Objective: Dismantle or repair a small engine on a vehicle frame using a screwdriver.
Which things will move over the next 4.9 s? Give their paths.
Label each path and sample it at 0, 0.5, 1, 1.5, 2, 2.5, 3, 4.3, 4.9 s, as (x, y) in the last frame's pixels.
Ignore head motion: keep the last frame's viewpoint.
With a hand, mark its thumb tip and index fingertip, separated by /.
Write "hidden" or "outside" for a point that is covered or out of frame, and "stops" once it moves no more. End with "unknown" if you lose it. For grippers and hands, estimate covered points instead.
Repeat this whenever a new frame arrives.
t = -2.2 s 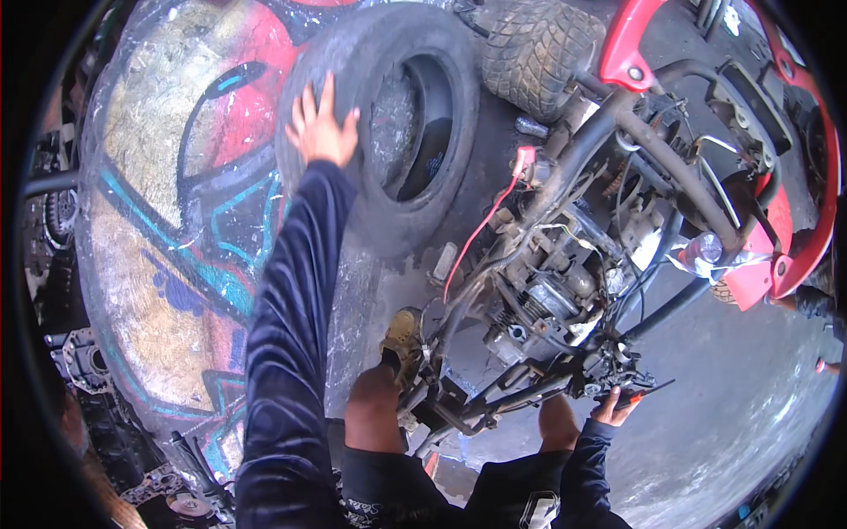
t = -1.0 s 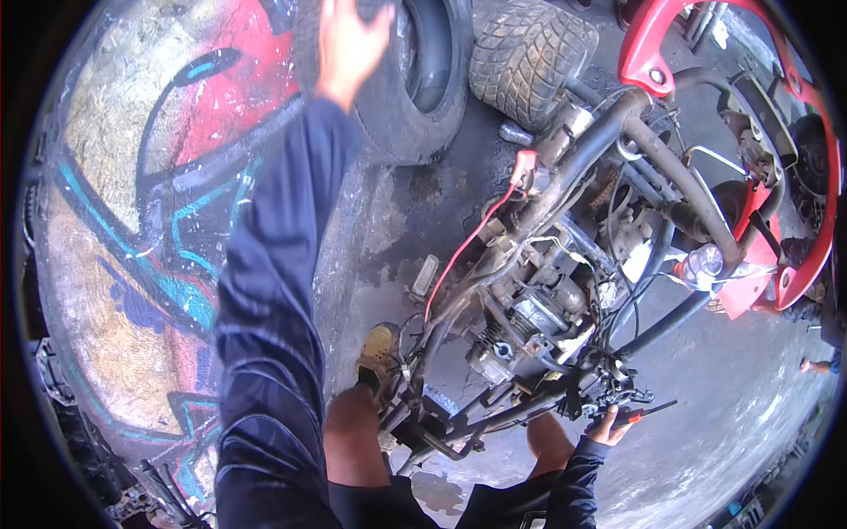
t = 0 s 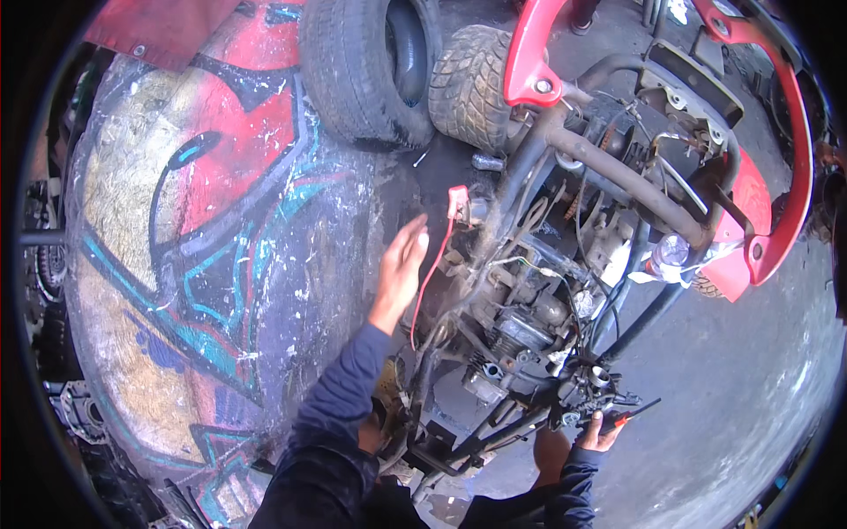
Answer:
loose black tire: (371, 69) (371, 69) (356, 192) hidden hidden hidden hidden (351, 163) (351, 163)
orange and black screwdriver: (622, 419) (621, 413) (639, 417) (642, 411) (636, 408) (636, 403) (629, 403) (631, 367) (620, 378)
metal carburetor: (589, 393) (588, 386) (598, 388) (600, 394) (594, 384) (597, 382) (584, 390) (586, 359) (586, 370)
gray vehicle cover with wiring: hidden hidden hidden hidden (302, 489) (311, 502) (272, 481) hidden hidden
left hand: (426, 237)/(422, 218) (336, 174)/(294, 158) (328, 129)/(327, 93) (310, 417)/(301, 404) (330, 472)/(320, 453) (351, 500)/(342, 466) (268, 500)/(257, 460) (284, 366)/(276, 338) (509, 333)/(502, 317)
right hand: (597, 416)/(616, 407) (598, 409)/(614, 399) (616, 407)/(616, 405) (614, 401)/(625, 396) (610, 399)/(621, 395) (607, 398)/(615, 399) (597, 398)/(605, 401) (598, 372)/(617, 365) (595, 380)/(595, 380)

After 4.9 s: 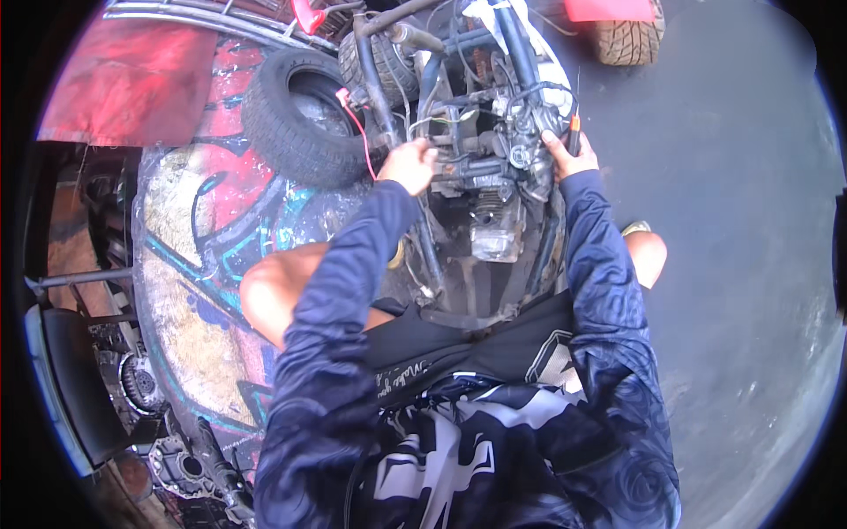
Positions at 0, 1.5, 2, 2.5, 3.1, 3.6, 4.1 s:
orange and black screwdriver: (574, 124) (501, 150) (491, 137) (461, 125) (457, 126) (465, 126) (450, 128)
left hand: (429, 149)/(424, 146) (355, 195)/(357, 193) (420, 200)/(420, 205) (427, 202)/(424, 205) (424, 203)/(417, 194) (421, 207)/(421, 205) (359, 197)/(357, 194)
right hand: (545, 138)/(560, 150) (492, 164)/(504, 143) (483, 146)/(494, 134) (458, 136)/(464, 123) (457, 139)/(461, 126) (462, 140)/(467, 126) (459, 145)/(460, 127)

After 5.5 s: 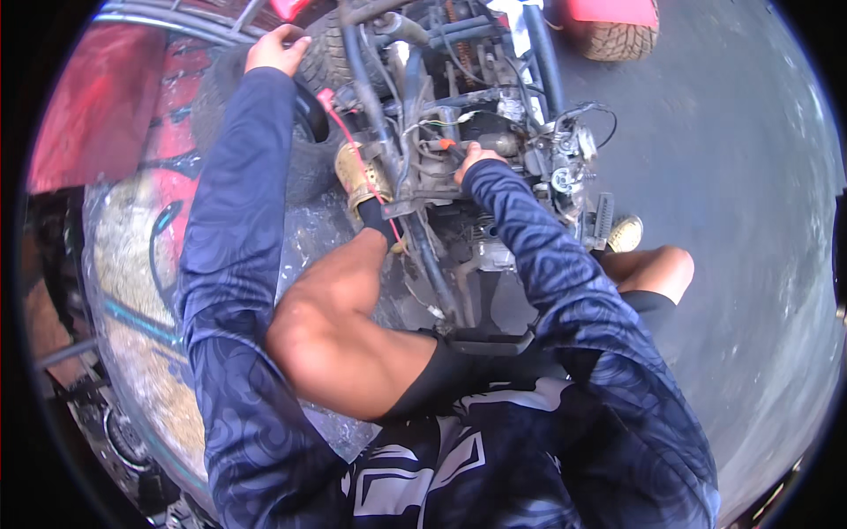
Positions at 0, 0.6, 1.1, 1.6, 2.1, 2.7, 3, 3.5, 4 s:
orange and black screwdriver: (447, 144) (451, 130) (456, 125) (478, 125) (471, 137) (458, 129) (451, 128) (442, 131) (449, 139)
left hand: (303, 43)/(296, 36) (272, 141)/(271, 135) (306, 207)/(306, 199) (233, 242)/(234, 239) (136, 280)/(136, 275) (197, 220)/(199, 215) (199, 211)/(202, 207) (236, 165)/(238, 163) (236, 189)/(238, 186)
right hand: (465, 165)/(476, 152) (473, 162)/(481, 145) (475, 156)/(482, 139) (484, 154)/(497, 129) (484, 157)/(487, 145) (479, 160)/(491, 143) (475, 162)/(482, 147) (467, 163)/(476, 148) (455, 171)/(475, 153)

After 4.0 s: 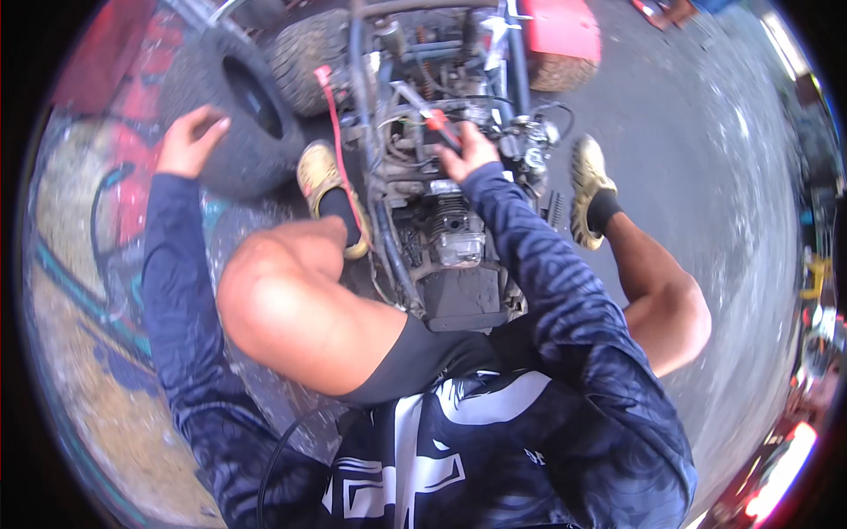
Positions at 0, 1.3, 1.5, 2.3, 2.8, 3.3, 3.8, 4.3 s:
orange and black screwdriver: (435, 120) (593, 208) (579, 200) (581, 226) (493, 225) (480, 217) (479, 230) hidden
left hand: (221, 125)/(220, 126) (352, 169)/(357, 164) (358, 164)/(362, 154) (374, 149)/(383, 129) (384, 168)/(388, 154) (383, 171)/(387, 156) (392, 195)/(388, 195) (390, 191)/(390, 191)
right hand: (437, 149)/(455, 137) (596, 226)/(603, 213) (581, 208)/(584, 194) (588, 235)/(585, 240) (499, 219)/(490, 224) (485, 202)/(475, 207) (481, 212)/(480, 214) (486, 227)/(500, 203)

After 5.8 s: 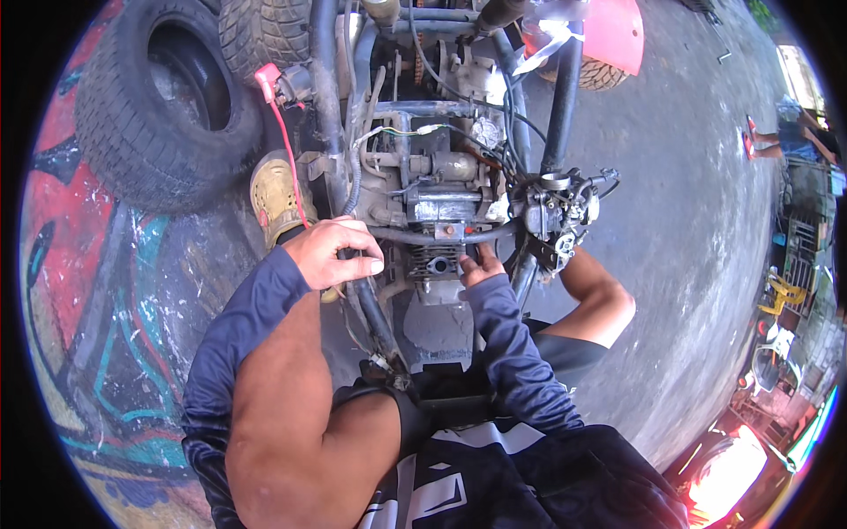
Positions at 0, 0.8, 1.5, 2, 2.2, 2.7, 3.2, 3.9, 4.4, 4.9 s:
orange and black screwdriver: (471, 253) (462, 250) (454, 304) (437, 263) (448, 244) (476, 275) (488, 279) (491, 274) (492, 279) (492, 282)
right hand: (466, 257)/(477, 241) (456, 277)/(464, 257) (458, 319)/(454, 309) (535, 241)/(564, 235) (534, 237)/(558, 230) (500, 246)/(517, 233) (505, 245)/(517, 235) stops

